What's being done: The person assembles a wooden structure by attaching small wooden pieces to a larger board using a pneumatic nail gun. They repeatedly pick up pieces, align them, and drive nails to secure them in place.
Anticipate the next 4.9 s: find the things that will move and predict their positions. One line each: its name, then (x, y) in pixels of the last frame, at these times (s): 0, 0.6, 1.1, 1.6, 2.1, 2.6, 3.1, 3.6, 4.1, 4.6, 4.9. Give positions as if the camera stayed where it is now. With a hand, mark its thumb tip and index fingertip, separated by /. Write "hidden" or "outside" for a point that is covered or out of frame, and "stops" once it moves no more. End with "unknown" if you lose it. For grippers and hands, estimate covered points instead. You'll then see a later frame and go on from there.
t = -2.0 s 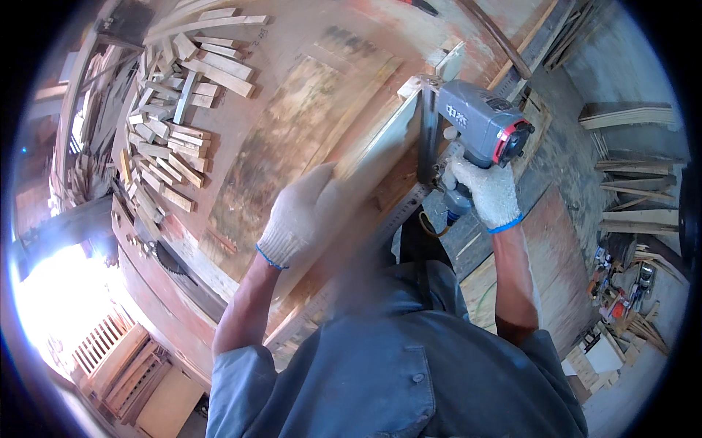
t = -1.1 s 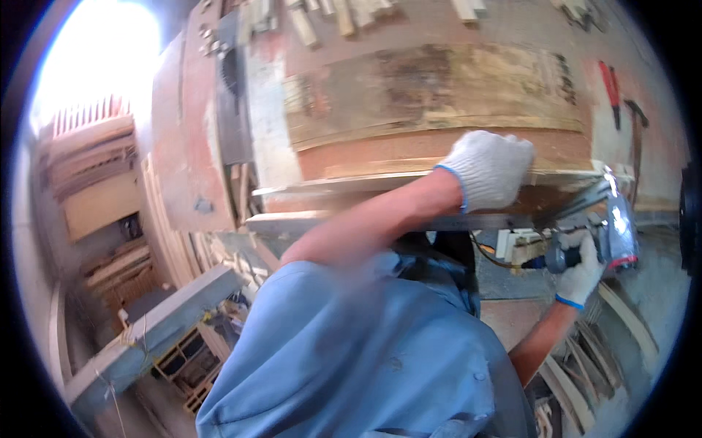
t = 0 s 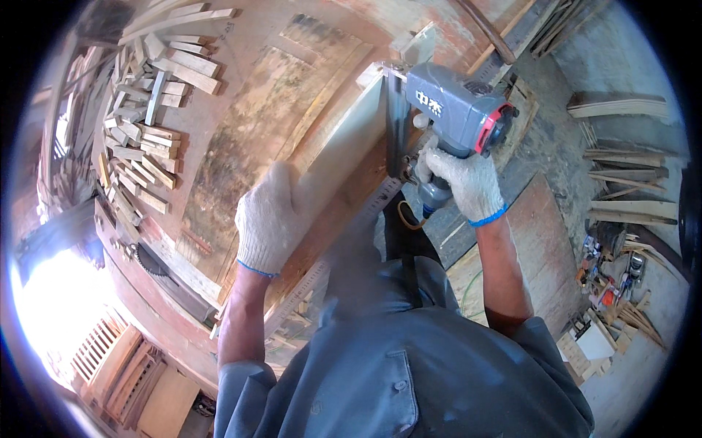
grey and red pneumatic nail gun: (452, 109) (535, 203) (475, 185) (463, 190) (452, 183) (467, 162) (457, 140) (456, 133) (464, 133) (464, 131) (461, 136)
pale wooden board with two notches: (329, 159) (351, 215) (349, 226) (340, 225) (341, 231) (337, 195) (346, 222) (333, 250) (349, 261) (355, 264) (362, 248)
left hand: (305, 181)/(290, 182) (328, 191)/(328, 193) (351, 199)/(351, 197) (354, 193)/(353, 197) (355, 190)/(352, 198) (325, 157)/(332, 166) (286, 230)/(299, 229) (298, 283)/(287, 268) (320, 300)/(316, 287) (326, 302)/(321, 289) (324, 302)/(321, 293)
right hand: (431, 151)/(426, 133) (507, 255)/(506, 219) (466, 232)/(466, 211) (454, 233)/(454, 218) (443, 226)/(444, 211) (463, 208)/(459, 192) (466, 183)/(457, 165) (464, 175)/(454, 158) (472, 176)/(465, 158) (473, 175)/(465, 158) (469, 187)/(461, 169)

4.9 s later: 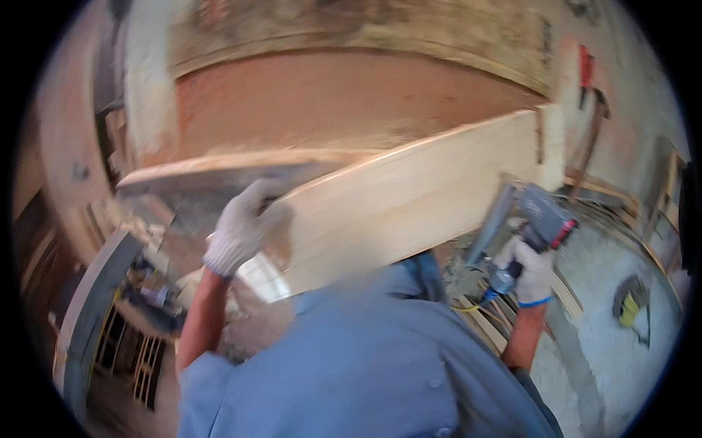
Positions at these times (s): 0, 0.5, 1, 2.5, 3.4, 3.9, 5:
grey and red pneumatic nail gun: (543, 217) (540, 202) (541, 145) (426, 173) (421, 178) (404, 162) (549, 189)
pale wooden board with two notches: (406, 203) (415, 198) (404, 203) (362, 230) (359, 213) (353, 212) (461, 154)
left hand: (281, 209)/(281, 194) (286, 210)/(285, 206) (285, 209)/(280, 212) (296, 203)/(288, 204) (252, 145)/(241, 124) (251, 196)/(266, 191) (297, 151)/(295, 149)
right hand: (514, 245)/(513, 226) (521, 241)/(518, 219) (533, 195)/(524, 176) (432, 236)/(437, 222) (425, 244)/(434, 240) (407, 232)/(405, 208) (521, 226)/(520, 221)

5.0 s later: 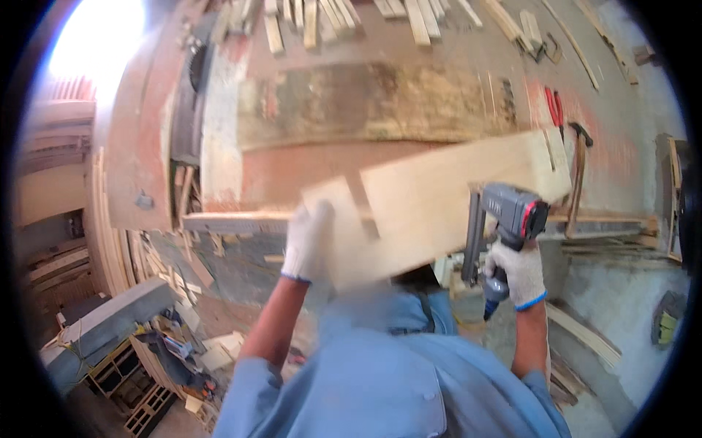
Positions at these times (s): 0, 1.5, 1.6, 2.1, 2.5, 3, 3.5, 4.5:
grey and red pneumatic nail gun: (512, 211) hidden hidden (479, 188) (478, 222) (468, 234) (470, 224) (431, 315)
short pale wooden block: (274, 33) (274, 33) (274, 33) (274, 33) (274, 33) (272, 27) (307, 122) (363, 189)
left hand: (325, 206)/(324, 208) outside outside (210, 255)/(207, 242) (281, 84)/(271, 71) (276, 48)/(271, 38) (272, 109)/(289, 115) (344, 165)/(353, 169)
right hand: (494, 248)/(494, 245) (516, 184)/(517, 184) (514, 190)/(515, 191) (475, 224)/(480, 229) (470, 251)/(480, 247) (461, 257)/(469, 248) (466, 247)/(473, 243) (399, 328)/(402, 325)

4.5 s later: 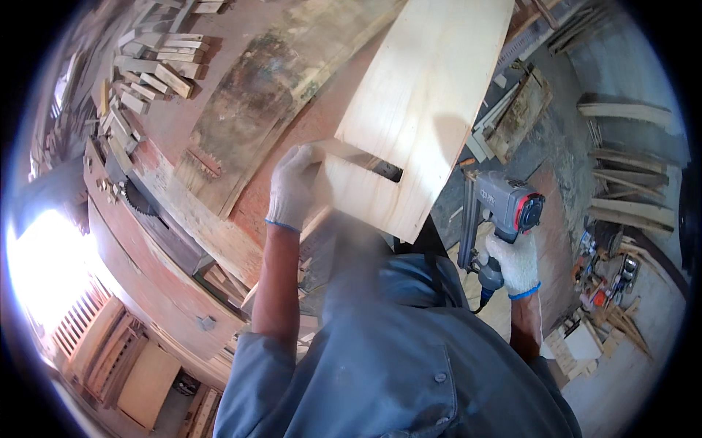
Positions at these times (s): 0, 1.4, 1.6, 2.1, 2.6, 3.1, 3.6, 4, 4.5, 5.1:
grey and red pneumatic nail gun: (505, 203) (497, 227) (496, 226) (494, 227) (494, 226) (498, 225) (499, 226) (500, 227) (498, 224) (494, 201)
pale wooden board with two notches: (422, 93) (416, 115) (417, 112) (420, 110) (419, 105) (420, 109) (424, 112) (425, 114) (425, 116) (429, 105)
short pale wooden block: (343, 151) (361, 155) (364, 156) (348, 149) (350, 150) (351, 148) (355, 149) (356, 150) (357, 152) (364, 156)
left hand: (308, 149)/(320, 144) (325, 128)/(342, 137) (328, 131)/(344, 139) (337, 118)/(354, 127) (340, 115)/(353, 128) (339, 114)/(355, 127) (339, 114)/(355, 124) (339, 112)/(355, 124) (347, 119)/(360, 121) (348, 123)/(359, 122)
right hand: (487, 240)/(488, 234) (468, 267)/(470, 250) (467, 268)/(469, 253) (467, 268)/(469, 253) (462, 270)/(472, 252) (466, 269)/(475, 250) (467, 269)/(474, 253) (470, 270)/(475, 255) (469, 264)/(472, 254) (465, 250)/(470, 237)

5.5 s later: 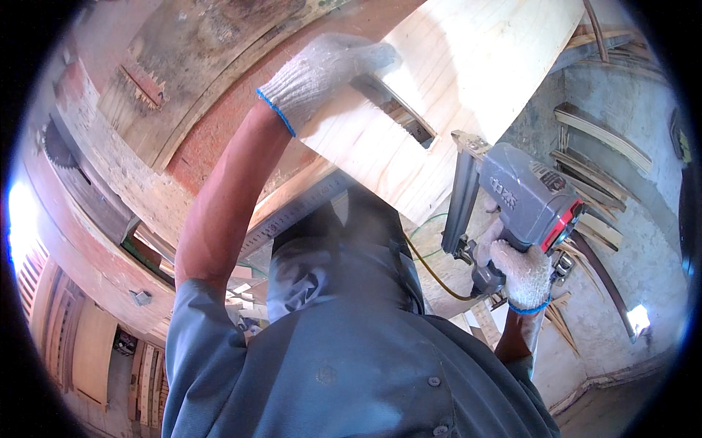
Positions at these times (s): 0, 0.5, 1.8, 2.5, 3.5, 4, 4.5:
grey and red pneumatic nail gun: (526, 197) (524, 194) (501, 197) (518, 191) (496, 159) (510, 166) (496, 175)
pale wooden board with two notches: (472, 66) (474, 66) (474, 68) (480, 76) (495, 62) (499, 61) (510, 44)
left hand: (388, 59)/(389, 63) (387, 60)/(389, 65) (393, 59)/(390, 72) (413, 95)/(404, 109) (380, 81)/(391, 105) (401, 121)/(397, 126) (358, 119)/(366, 111)
right hand: (488, 243)/(492, 232) (488, 240)/(491, 233) (476, 236)/(479, 223) (490, 245)/(492, 215) (475, 221)/(476, 208) (482, 227)/(484, 195) (474, 228)/(473, 225)

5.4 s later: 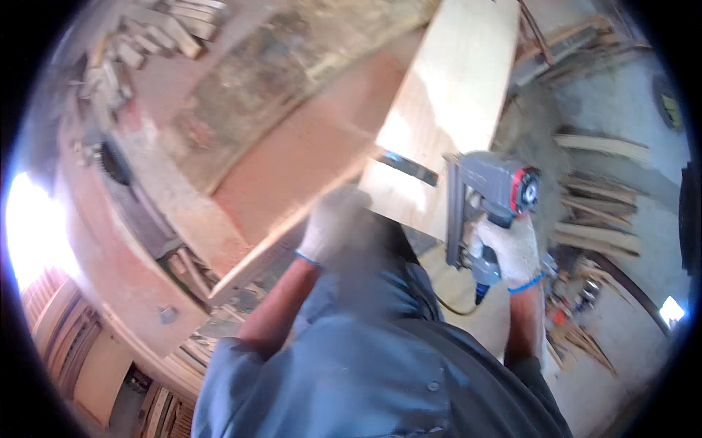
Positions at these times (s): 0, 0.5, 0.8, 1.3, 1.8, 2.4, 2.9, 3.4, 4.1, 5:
grey and red pneumatic nail gun: (494, 186) (488, 191) (483, 199) (486, 200) (486, 199) (483, 200) (480, 199) (504, 215) (480, 232) (474, 236)
pale wooden board with two notches: (450, 99) (450, 99) (450, 99) (450, 99) (450, 99) (450, 99) (450, 99) (450, 99) (450, 99) (423, 129)
short pale wooden block: hidden (203, 9) (203, 9) (203, 9) (194, 9) (190, 33) (262, 101) (317, 153) (362, 168) (376, 172)
brown wooden block: hidden hidden hidden hidden hidden (206, 39) (203, 54) stops
left hand: (370, 211)/(361, 205) (246, 89)/(239, 84) (218, 30)/(212, 23) (236, 12)/outside (224, 14)/(229, 6) (151, 45)/(157, 46) (233, 115)/(232, 108) (276, 145)/(286, 142) (329, 154)/(338, 151) (344, 160)/(346, 151)
right hand: (479, 226)/(479, 205) (473, 221)/(473, 217) (466, 230)/(471, 233) (469, 232)/(470, 226) (467, 232)/(468, 221) (463, 226)/(466, 212) (463, 230)/(463, 220) (480, 243)/(481, 232) (462, 258)/(461, 243) (451, 264)/(451, 249)

